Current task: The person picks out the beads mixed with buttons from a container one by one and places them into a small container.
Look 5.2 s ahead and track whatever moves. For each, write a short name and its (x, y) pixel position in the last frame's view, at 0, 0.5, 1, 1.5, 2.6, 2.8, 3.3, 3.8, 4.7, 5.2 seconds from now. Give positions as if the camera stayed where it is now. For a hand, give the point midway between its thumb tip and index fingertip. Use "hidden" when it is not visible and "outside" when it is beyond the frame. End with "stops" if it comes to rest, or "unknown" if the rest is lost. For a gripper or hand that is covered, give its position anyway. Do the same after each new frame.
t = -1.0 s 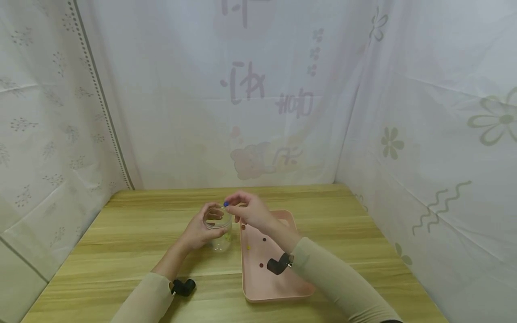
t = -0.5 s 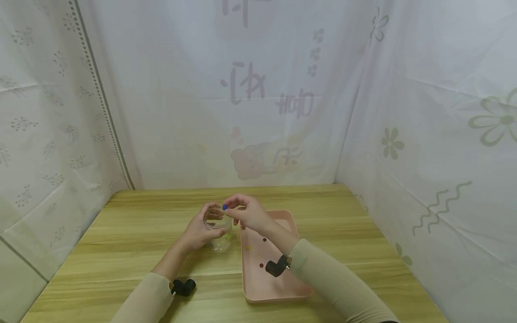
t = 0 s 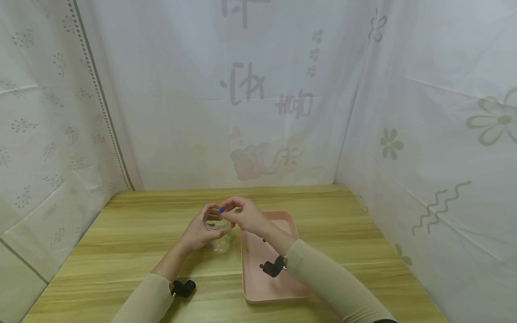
right hand: (229, 212) (226, 212) (235, 203) (254, 199) (258, 210) (257, 213) (253, 222) (254, 228) stops

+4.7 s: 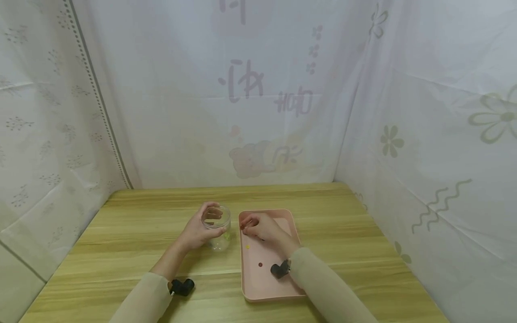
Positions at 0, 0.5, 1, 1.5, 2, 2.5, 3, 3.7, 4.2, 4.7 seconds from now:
brown button: (242, 227) (242, 227) (242, 227) (244, 226) (247, 218) (247, 213) (246, 207) (235, 198) (228, 200) (221, 205)
right hand: (251, 230) (251, 229) (251, 229) (251, 228) (255, 218) (255, 213) (254, 208) (244, 200) (236, 202) (230, 208)

